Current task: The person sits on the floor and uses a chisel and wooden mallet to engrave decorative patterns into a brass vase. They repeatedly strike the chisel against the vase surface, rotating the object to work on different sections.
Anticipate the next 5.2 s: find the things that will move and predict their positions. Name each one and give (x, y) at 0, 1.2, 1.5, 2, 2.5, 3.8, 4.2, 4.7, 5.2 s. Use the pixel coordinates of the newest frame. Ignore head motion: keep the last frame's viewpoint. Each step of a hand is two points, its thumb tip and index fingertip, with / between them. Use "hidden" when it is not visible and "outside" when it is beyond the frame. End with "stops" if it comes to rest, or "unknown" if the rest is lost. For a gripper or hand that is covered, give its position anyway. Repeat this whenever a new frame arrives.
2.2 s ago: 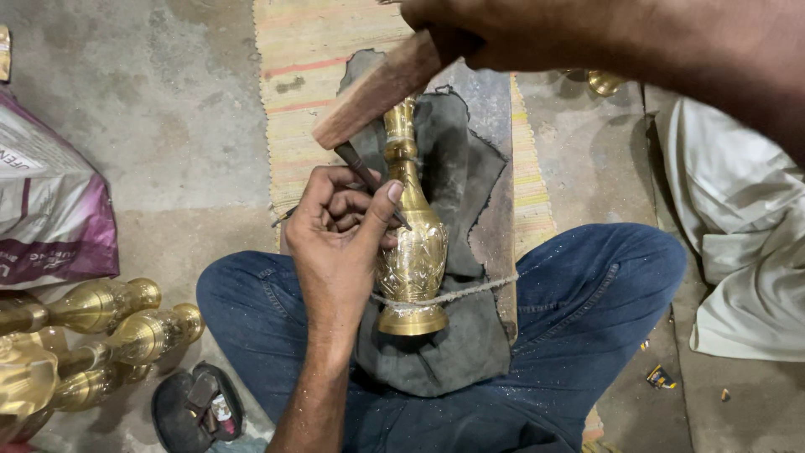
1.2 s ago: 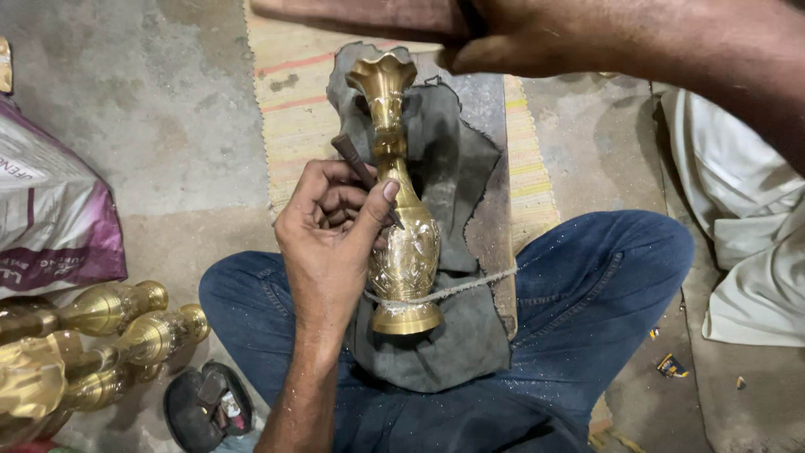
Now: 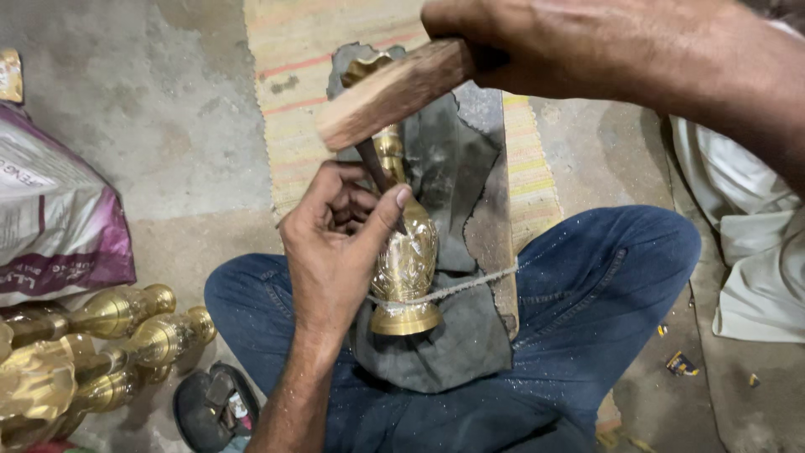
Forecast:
wooden mallet stick: (409, 86) (420, 25) (501, 59) (512, 166) (529, 136) (524, 141) (511, 158) (513, 166) (521, 172)
dark metal chisel: (379, 174) (390, 176) (275, 173) (396, 187) (429, 183) (432, 185) (433, 193) (429, 208) (434, 209)
left hand: (400, 195)/(382, 183) (410, 197)/(389, 183) (299, 178)/(286, 164) (411, 212)/(402, 173) (435, 211)/(429, 173) (432, 218)/(427, 180) (434, 223)/(430, 184) (429, 236)/(431, 188) (432, 239)/(436, 195)
right hand: (461, 64)/(464, 41) (481, 72)/(498, 43) (519, 102)/(538, 67) (513, 214)/(528, 168) (527, 168)/(546, 132) (549, 167)/(558, 139) (539, 194)/(553, 163) (548, 188)/(555, 161) (555, 192)/(564, 163)

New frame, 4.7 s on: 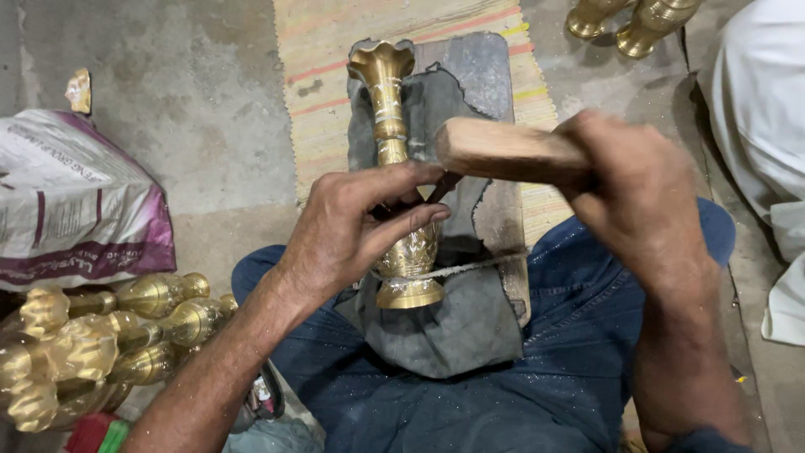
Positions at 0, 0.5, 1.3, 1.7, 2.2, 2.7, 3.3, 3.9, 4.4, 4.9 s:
wooden mallet stick: (526, 152) (534, 158) (651, 94) (544, 157) (606, 123) (628, 86) (521, 165) (610, 105) (514, 182) (441, 85)
dark metal chisel: (438, 193) (443, 194) (443, 193) (439, 194) (433, 196) (428, 198) (424, 211) (427, 215) (427, 224) (371, 178)
left hand: (437, 220)/(439, 173) (440, 223)/(445, 180) (434, 228)/(439, 184) (433, 227)/(438, 181) (426, 229)/(431, 187) (421, 228)/(424, 187) (419, 237)/(423, 192) (416, 244)/(421, 202) (414, 247)/(425, 210) (394, 189)/(372, 168)
right hand: (563, 174)/(568, 146) (571, 178)/(578, 146) (562, 161)/(579, 152) (576, 175)/(586, 145) (554, 158)/(593, 134) (556, 157)/(576, 139) (582, 172)/(582, 142) (550, 183)/(569, 165) (568, 184)/(568, 151) (499, 92)/(492, 42)

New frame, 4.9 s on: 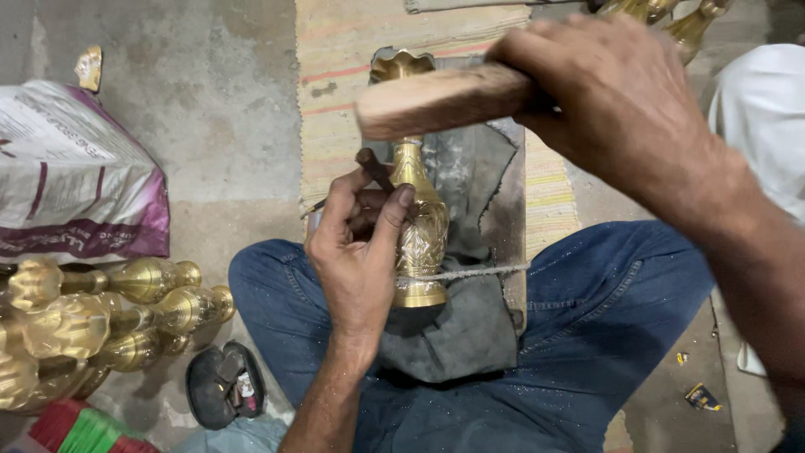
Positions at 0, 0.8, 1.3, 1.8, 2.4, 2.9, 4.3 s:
wooden mallet stick: (459, 98) (384, 75) (376, 34) (397, 80) (401, 104) (403, 76) (475, 177)
dark metal chisel: (382, 180) (378, 183) (379, 189) (380, 196) (383, 200) (383, 209) (376, 254)
left hand: (404, 193)/(384, 170) (399, 200)/(378, 191) (400, 204)/(380, 194) (404, 212)/(380, 197) (405, 215)/(379, 201) (405, 221)/(377, 210) (405, 237)/(382, 222)
right hand: (513, 110)/(512, 64) (472, 85)/(488, 49) (497, 90)/(515, 76) (472, 78)/(469, 53) (505, 94)/(506, 50) (499, 106)/(518, 83) (532, 164)/(541, 111)

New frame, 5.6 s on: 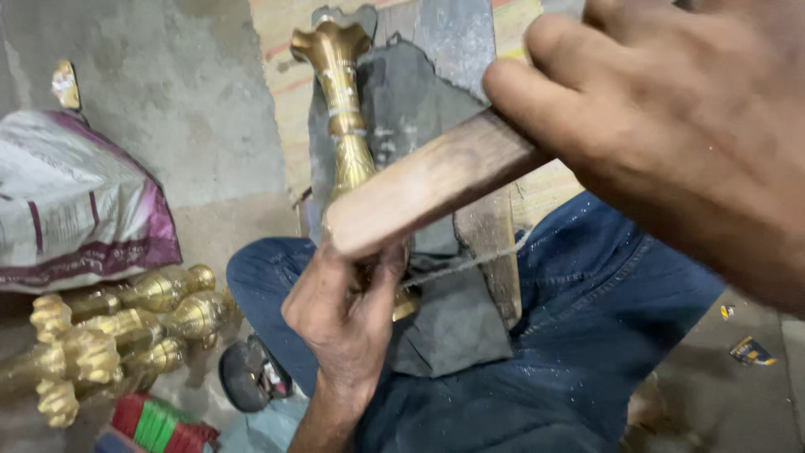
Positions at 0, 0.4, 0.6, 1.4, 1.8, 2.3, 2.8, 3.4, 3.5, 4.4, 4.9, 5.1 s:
wooden mallet stick: (447, 176) (508, 111) (592, 169) (567, 307) (555, 378) (555, 378) (648, 269) (360, 167) (317, 192) (273, 286) (273, 280) (310, 285)
dark metal chisel: (364, 268) (340, 247) (254, 257) (341, 261) (344, 235) (326, 223) (337, 209) (358, 215) (362, 209) (354, 239) stops
left hand: (396, 238)/(363, 220) (360, 244)/(322, 231) (278, 247)/(260, 247) (357, 256)/(346, 255) (357, 237)/(345, 230) (338, 219)/(323, 199) (357, 214)/(337, 188) (384, 221)/(345, 194) (387, 218)/(352, 196) (381, 225)/(354, 217) (380, 233)/(346, 222) (374, 236)/(344, 227)
right hand: (539, 135)/(541, 87) (576, 151)/(592, 89) (601, 226)/(632, 173) (369, 210)/(390, 71) (395, 187)/(386, 96) (546, 210)/(547, 183) (659, 312)/(693, 273) (512, 121)/(494, 52) (485, 108)/(468, 51) (473, 116)/(477, 80) (484, 142)/(495, 103) (464, 154)/(466, 108)

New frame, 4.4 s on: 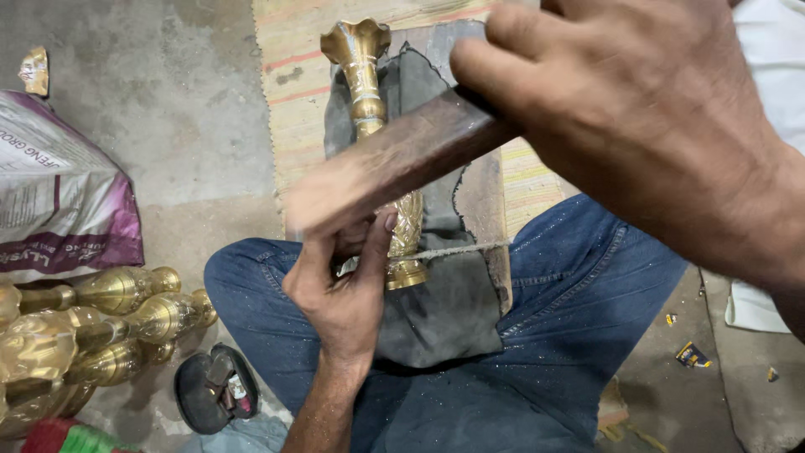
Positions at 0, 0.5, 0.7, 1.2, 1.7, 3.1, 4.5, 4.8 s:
wooden mallet stick: (409, 157) (393, 166) (419, 177) (383, 152) (409, 125) (492, 192) (502, 139) (556, 137)
dark metal chisel: (357, 232) (356, 234) (356, 235) (355, 237) (365, 227) hidden (424, 180) (438, 187)
left hand: (384, 220)/(360, 210) (382, 227)/(351, 213) (375, 231)/(348, 219) (382, 234)/(355, 217) (388, 238)/(361, 226) (408, 255)/(394, 240) (426, 209)/(429, 167) (432, 218)/(439, 172)
right hand: (491, 111)/(501, 78) (500, 133)/(513, 99) (482, 142)/(493, 98) (507, 133)/(508, 110) (505, 141)/(511, 103) (552, 151)/(555, 124) (506, 194)/(537, 144) (549, 172)/(582, 134)

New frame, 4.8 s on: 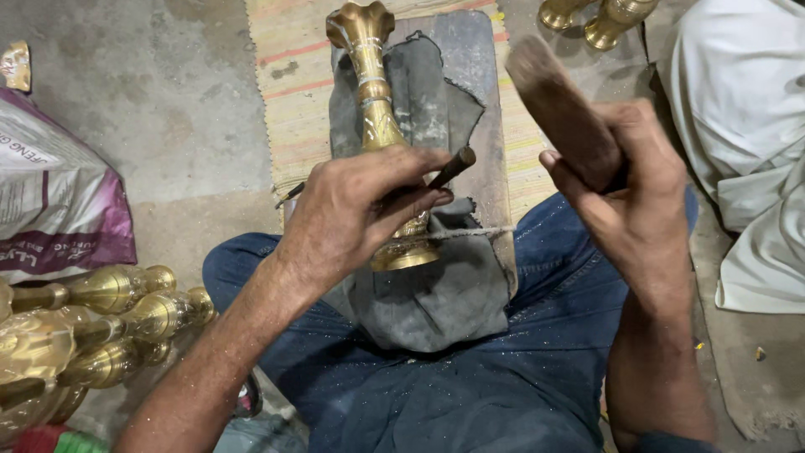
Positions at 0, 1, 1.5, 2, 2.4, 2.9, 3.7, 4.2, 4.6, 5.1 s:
wooden mallet stick: (569, 116) (598, 138) (555, 140) (585, 131) (583, 140) (528, 165) (528, 168) (479, 80) (396, 113) (411, 113)
dark metal chisel: (443, 175) (451, 174) (447, 176) (448, 181) (445, 184) (442, 194) (429, 206) (289, 239) (377, 290) (372, 295)
left hand: (438, 205)/(444, 161) (444, 204)/(447, 162) (441, 207)/(444, 167) (440, 210)/(444, 166) (438, 214)/(441, 176) (430, 224)/(436, 182) (422, 228)/(432, 189) (319, 233)/(309, 219) (389, 279)/(381, 250) (382, 285)/(381, 248)
right hand: (550, 160)/(582, 121) (575, 152)/(589, 133) (572, 174)/(583, 155) (572, 156)/(574, 140) (563, 155)/(582, 157) (565, 165)/(574, 147) (558, 173)/(576, 152) (461, 152)/(479, 96) (401, 183)/(418, 111) (415, 162)/(417, 115)

